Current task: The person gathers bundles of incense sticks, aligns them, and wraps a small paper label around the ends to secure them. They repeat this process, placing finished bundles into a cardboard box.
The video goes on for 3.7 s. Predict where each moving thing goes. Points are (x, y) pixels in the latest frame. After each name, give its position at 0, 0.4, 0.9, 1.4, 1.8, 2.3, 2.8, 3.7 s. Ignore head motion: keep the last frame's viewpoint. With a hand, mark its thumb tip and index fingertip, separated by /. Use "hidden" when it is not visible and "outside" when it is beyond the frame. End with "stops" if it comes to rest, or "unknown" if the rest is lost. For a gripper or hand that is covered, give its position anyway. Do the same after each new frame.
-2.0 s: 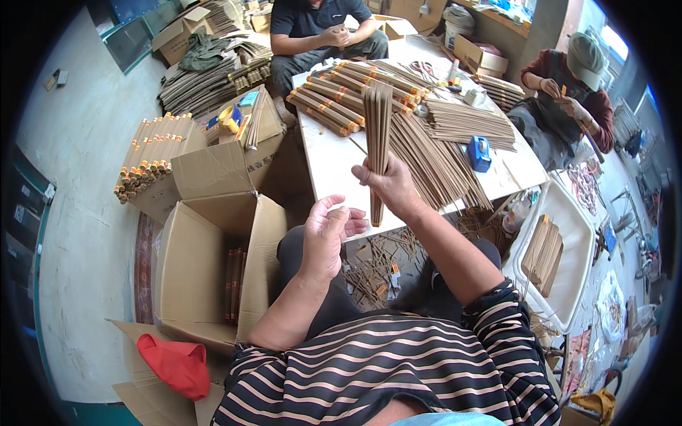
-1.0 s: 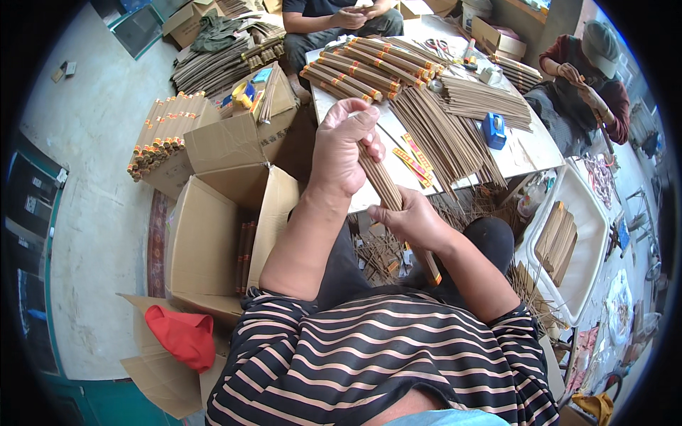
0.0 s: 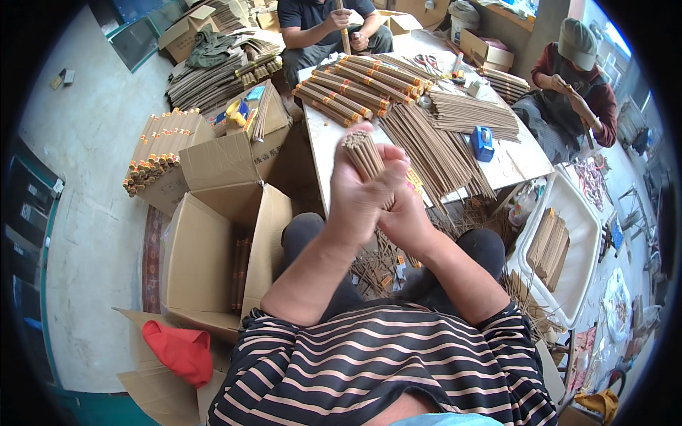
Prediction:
bundle of brown incense sticks: (373, 173) (355, 140) (361, 132) (363, 160) (361, 142) (361, 160) (373, 183) (336, 287)
left hand: (385, 155)/(364, 122) (392, 122)/(379, 114) (386, 112)/(376, 105) (394, 136)/(377, 148) (390, 128)/(377, 140) (388, 132)/(372, 141) (407, 142)/(389, 159) (370, 261)/(359, 261)
right hand: (363, 203)/(369, 185) (344, 187)/(346, 161) (343, 170)/(343, 158) (340, 203)/(341, 179) (343, 179)/(347, 152) (342, 195)/(346, 183) (351, 210)/(357, 189) (411, 185)/(416, 181)

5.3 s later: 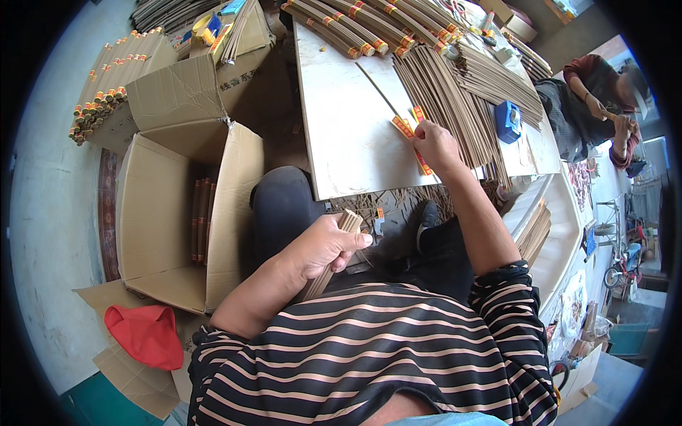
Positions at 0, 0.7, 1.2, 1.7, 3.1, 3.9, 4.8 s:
bundle of brown incense sticks: (325, 266) (325, 281) (339, 293) (340, 298) (351, 293) (355, 294) (370, 301)
red and yellow paper label: (411, 146) (405, 246) (416, 227) (402, 230) (393, 267) (390, 262) (405, 269)
left hand: (371, 239)/(356, 237) (376, 250)/(369, 238) (394, 269)/(387, 252) (390, 276)/(382, 269) (402, 275)/(394, 262) (400, 279)/(398, 263) (394, 260)/(402, 274)
right hand: (412, 140)/(419, 138) (402, 237)/(404, 242) (417, 207)/(417, 207) (400, 212)/(404, 211) (407, 266)/(405, 268) (395, 267)/(396, 276) (402, 277)/(408, 284)

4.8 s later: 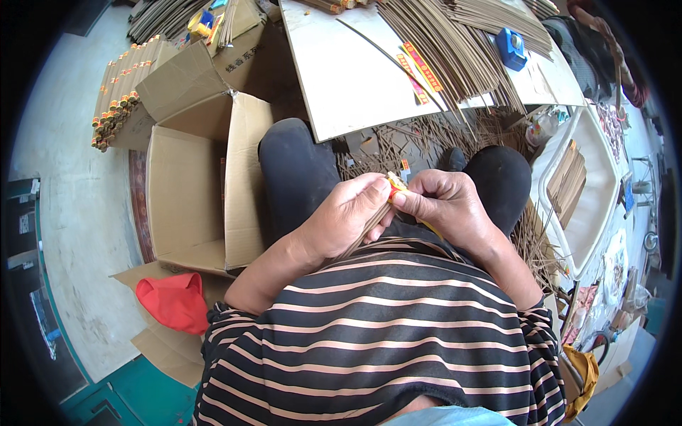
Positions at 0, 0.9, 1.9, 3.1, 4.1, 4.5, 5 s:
bundle of brown incense sticks: (364, 228) (385, 218) (394, 234) (384, 237) (363, 229) stops
red and yellow paper label: (396, 186) (409, 181) (420, 199) (419, 225) (394, 186) (397, 189) (400, 189)
left hand: (382, 178)/(400, 198) (402, 189)/(398, 160) (422, 196)/(403, 165) (406, 188)/(431, 186) (390, 181)/(392, 182) (388, 175)/(397, 182) (388, 171)/(402, 184)
right hand: (396, 197)/(407, 209) (409, 197)/(407, 199) (421, 214)/(411, 205) (425, 231)/(414, 221) (403, 193)/(405, 200) (404, 197)/(410, 199) (406, 198)/(413, 200)

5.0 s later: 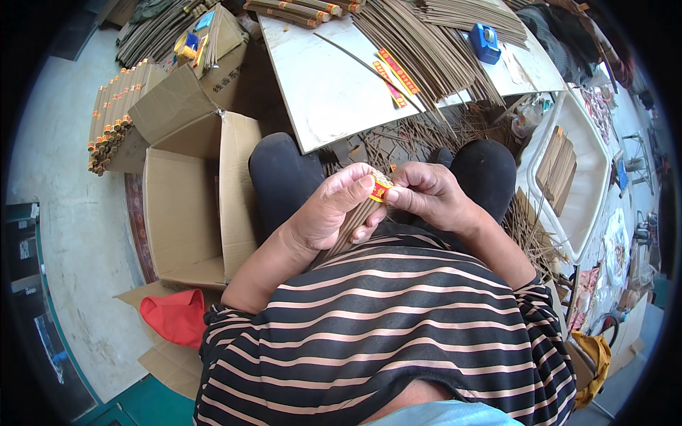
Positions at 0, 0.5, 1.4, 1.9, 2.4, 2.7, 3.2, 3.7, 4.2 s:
bundle of brown incense sticks: (350, 227) (351, 227) (364, 225) (371, 207) (367, 174) (372, 164) (367, 165) (362, 170) (359, 169)
red and yellow paper label: (379, 190) (381, 192) (396, 177) (402, 163) (394, 141) (397, 137) (392, 137) (389, 137) (386, 137)
left hand: (366, 174)/(382, 184) (366, 173)/(386, 190) (388, 176)/(399, 193) (400, 162)/(403, 184) (391, 131)/(396, 152) (394, 125)/(397, 146) (386, 126)/(391, 148) (384, 126)/(389, 149) (381, 127)/(387, 147)
right hand: (386, 197)/(394, 199) (385, 201)/(397, 193) (395, 194)/(397, 172) (407, 172)/(404, 159) (493, 51)/(497, 56) (486, 49)/(496, 58) (489, 44)/(494, 47) (489, 55)/(491, 59) (484, 60)/(487, 64)

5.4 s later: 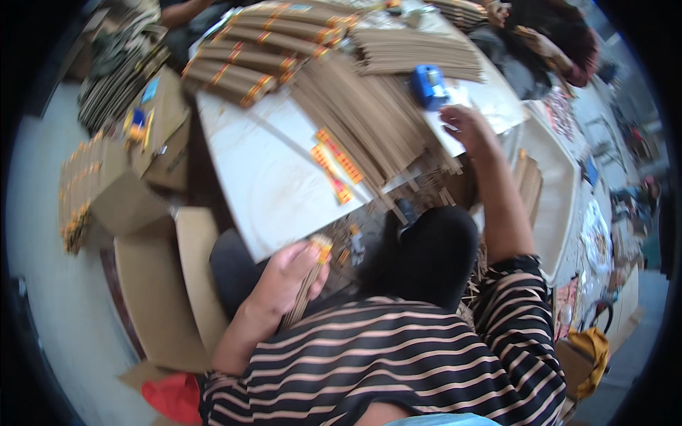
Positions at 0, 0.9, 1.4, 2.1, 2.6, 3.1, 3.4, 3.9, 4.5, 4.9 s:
bundle of brown incense sticks: (302, 293) (290, 337) (293, 337) (291, 340) (291, 338) (292, 344) (288, 347) (268, 360) (198, 410) (156, 319)
red and yellow paper label: (322, 251) (303, 290) (309, 287) (308, 286) (311, 292) (314, 307) (306, 303) (268, 309) (133, 381) hidden
left hand: (315, 245)/(327, 259) (319, 304)/(322, 290) (323, 303)/(326, 291) (305, 295)/(325, 296) (291, 298)/(313, 259) (285, 312)/(330, 261) (276, 310)/(314, 259) (234, 325)/(268, 262) (140, 394)/(163, 380) unknown
right hand: (445, 108)/(444, 109) (315, 311)/(321, 305) (319, 303)/(327, 292) (315, 302)/(334, 288) (315, 303)/(330, 291) (322, 318)/(313, 297) (328, 309)/(327, 292) outside (293, 409)/(283, 396) (251, 327)/(247, 290)

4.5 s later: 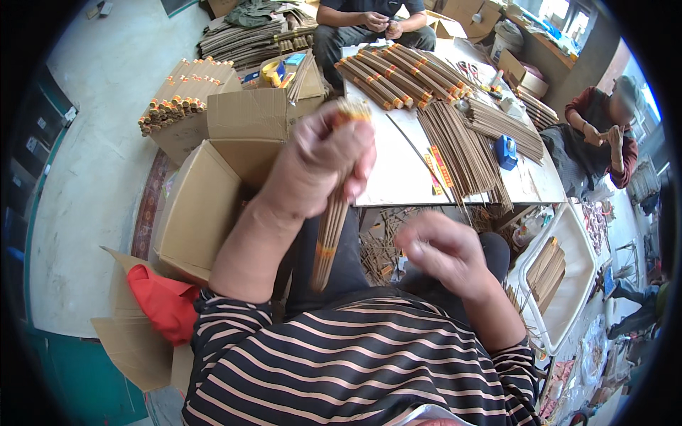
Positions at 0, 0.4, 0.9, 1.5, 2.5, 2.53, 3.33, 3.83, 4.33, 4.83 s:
bundle of brown incense sticks: (334, 208) (362, 128) (395, 105) (376, 108) (251, 230) (255, 232) (253, 245) hidden hidden hidden
red and yellow paper label: (352, 117) (321, 19) (377, 26) (347, 40) (257, 198) (261, 201) hidden hidden hidden hidden
left hand: (363, 120)/(366, 141) (355, 18)/(362, 38) (423, 62)/(415, 66) (381, 73)/(387, 87) (253, 229)/(251, 226) (256, 235)/(255, 230) (257, 240)/(253, 236) (244, 144)/(242, 138) (437, 183)/(435, 175) (437, 183)/(438, 174)
right hand: (410, 257)/(401, 248) (368, 215)/(375, 192) (388, 172)/(403, 168) (380, 171)/(388, 173) (390, 186)/(394, 190) (388, 188)/(393, 192) (441, 191)/(441, 192) (463, 173)/(480, 170) (467, 175)/(477, 172) (477, 166)/(485, 163)

